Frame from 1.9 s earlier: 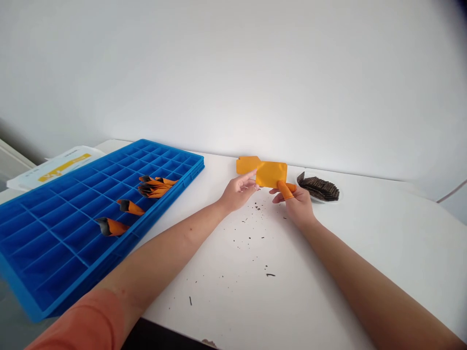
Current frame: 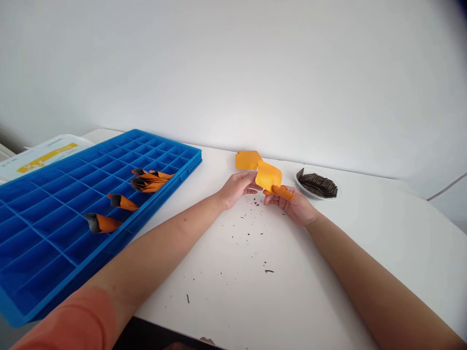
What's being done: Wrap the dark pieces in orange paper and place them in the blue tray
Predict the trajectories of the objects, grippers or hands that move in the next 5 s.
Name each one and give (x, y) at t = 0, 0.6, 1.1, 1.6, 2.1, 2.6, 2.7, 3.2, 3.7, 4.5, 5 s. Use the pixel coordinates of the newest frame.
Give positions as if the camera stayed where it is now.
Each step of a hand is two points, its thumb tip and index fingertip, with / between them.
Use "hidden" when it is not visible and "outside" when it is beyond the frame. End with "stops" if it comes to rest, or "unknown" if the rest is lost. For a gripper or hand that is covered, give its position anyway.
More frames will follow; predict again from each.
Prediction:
orange paper pouch: (269, 176) (268, 177) (265, 176) (262, 179) (258, 190) (263, 199) (264, 199) (265, 198) (263, 196) (257, 198) (258, 203)
left hand: (259, 171)/(265, 178) (258, 182)/(259, 182) (262, 187)/(265, 186) (261, 190)/(267, 185) (256, 198)/(268, 177) (266, 210)/(275, 188) (271, 219)/(277, 186) (272, 214)/(272, 190) (259, 207)/(261, 198) (257, 210)/(258, 197) (262, 214)/(264, 201)
right hand: (275, 186)/(267, 194) (270, 182)/(270, 176) (263, 185)/(265, 179) (269, 190)/(267, 191) (263, 194)/(264, 192) (267, 202)/(267, 187) (269, 203)/(264, 188) (273, 203)/(265, 178) (261, 199)/(261, 178) (266, 208)/(254, 202) (269, 206)/(265, 212)

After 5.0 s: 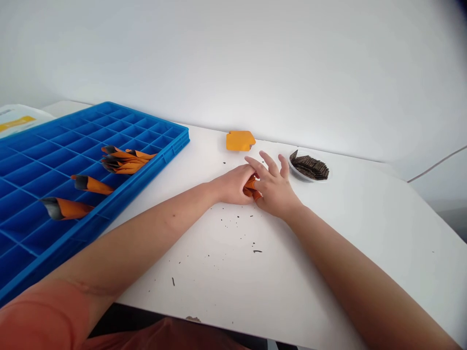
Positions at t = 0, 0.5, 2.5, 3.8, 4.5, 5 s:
orange paper pouch: (250, 186) (249, 184) (247, 185) (234, 177) (230, 178) (229, 179)
left hand: (252, 196)/(256, 183) (248, 196)/(251, 181) (249, 200)/(242, 188) (233, 191)/(242, 182) (229, 193)/(248, 189) (227, 194)/(248, 191)
right hand: (260, 189)/(256, 194) (255, 192)/(258, 198) (317, 172)/(321, 170) (275, 158)/(270, 158) (271, 166)/(266, 166) (271, 166)/(265, 167)

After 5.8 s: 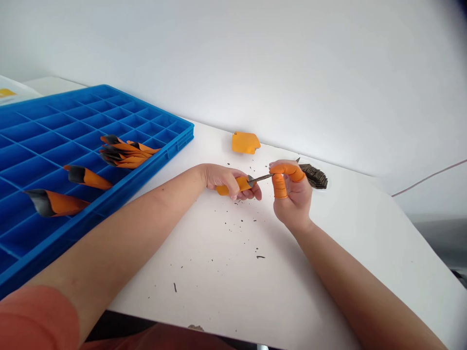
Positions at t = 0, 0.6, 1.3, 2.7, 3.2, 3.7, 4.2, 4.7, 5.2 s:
left hand: (235, 201)/(257, 201) (235, 201)/(257, 200) (238, 202)/(259, 201) (237, 203)/(254, 197) (238, 206)/(254, 198) (236, 202)/(249, 191) (240, 207)/(256, 193) (239, 209)/(253, 196) (237, 208)/(253, 196)
right hand: (275, 176)/(270, 174) (275, 173)/(270, 171) (285, 173)/(277, 171) (284, 176)/(275, 179) (286, 177)/(274, 183) (279, 178)/(272, 181) (272, 182)/(263, 183) (259, 202)/(249, 198) (262, 207)/(247, 195)

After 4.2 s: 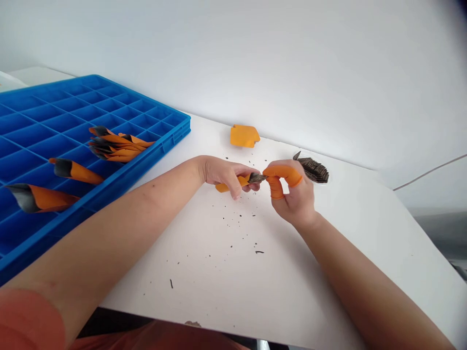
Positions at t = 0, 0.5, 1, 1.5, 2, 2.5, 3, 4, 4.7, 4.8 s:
orange paper pouch: (235, 182) (236, 186) (235, 186) (234, 187) (260, 158) (251, 164) (246, 150) (264, 163) (262, 157) (262, 158)
left hand: (238, 202)/(256, 188) (237, 203)/(252, 190) (235, 202)/(252, 191) (237, 204)/(252, 193) (264, 175)/(271, 164) (270, 162)/(262, 164) (256, 126)/(254, 135) (273, 171)/(267, 164) (273, 153)/(261, 157) (273, 151)/(260, 155)
right hand: (272, 176)/(263, 176) (258, 196)/(248, 193) (261, 201)/(246, 190) (256, 201)/(243, 192) (272, 167)/(269, 163) (265, 170)/(262, 164) (254, 183)/(251, 179) (280, 168)/(275, 161) (274, 168)/(276, 156) (276, 168)/(276, 156)

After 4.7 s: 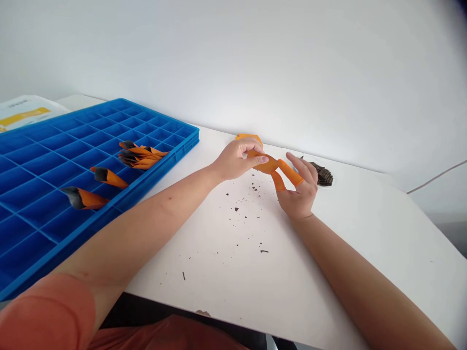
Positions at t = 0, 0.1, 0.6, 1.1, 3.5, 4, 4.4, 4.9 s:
orange paper pouch: (263, 162) (264, 163) (255, 145) (255, 142) (77, 178) (100, 178) (100, 191) (92, 199)
left hand: (273, 158)/(262, 162) (272, 156)/(262, 161) (260, 129)/(258, 138) (265, 128)/(253, 138) (45, 177)/(46, 180) (90, 177)/(94, 182) (106, 194)/(109, 192) (94, 205)/(85, 214)
right hand: (276, 172)/(276, 161) (277, 172)/(277, 160) (273, 176)/(276, 166) (266, 180)/(272, 189) (262, 184)/(260, 190) (260, 185)/(259, 191) stops

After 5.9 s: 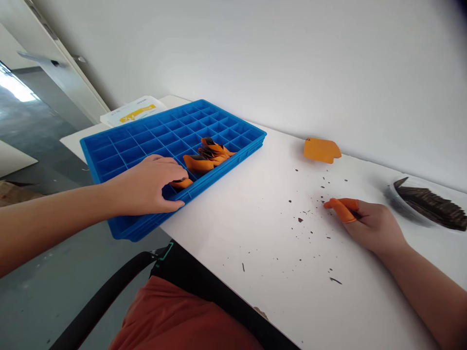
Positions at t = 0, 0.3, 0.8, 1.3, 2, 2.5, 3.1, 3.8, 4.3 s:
orange paper pouch: (180, 182) (180, 184) (173, 190) (168, 191) (172, 183) stops
orange paper pouch: (321, 150) (321, 150) (321, 150) (321, 150) (321, 150) (321, 150) (313, 151) (344, 172) (369, 171)
left hand: (185, 203)/(184, 189) (187, 197)/(183, 190) (188, 193)/(167, 196) (189, 192)/(166, 197) (193, 194)/(184, 176) (332, 166)/(316, 146) (316, 156)/(303, 143) (353, 181)/(352, 171) (354, 177)/(354, 173)
right hand: (332, 204)/(328, 209) (332, 205)/(327, 209) (330, 206)/(327, 209) (329, 205)/(328, 211) (328, 203)/(325, 208) (336, 197)/(327, 201) (338, 191)/(329, 192) (359, 187)/(367, 175) (377, 178)/(365, 189)

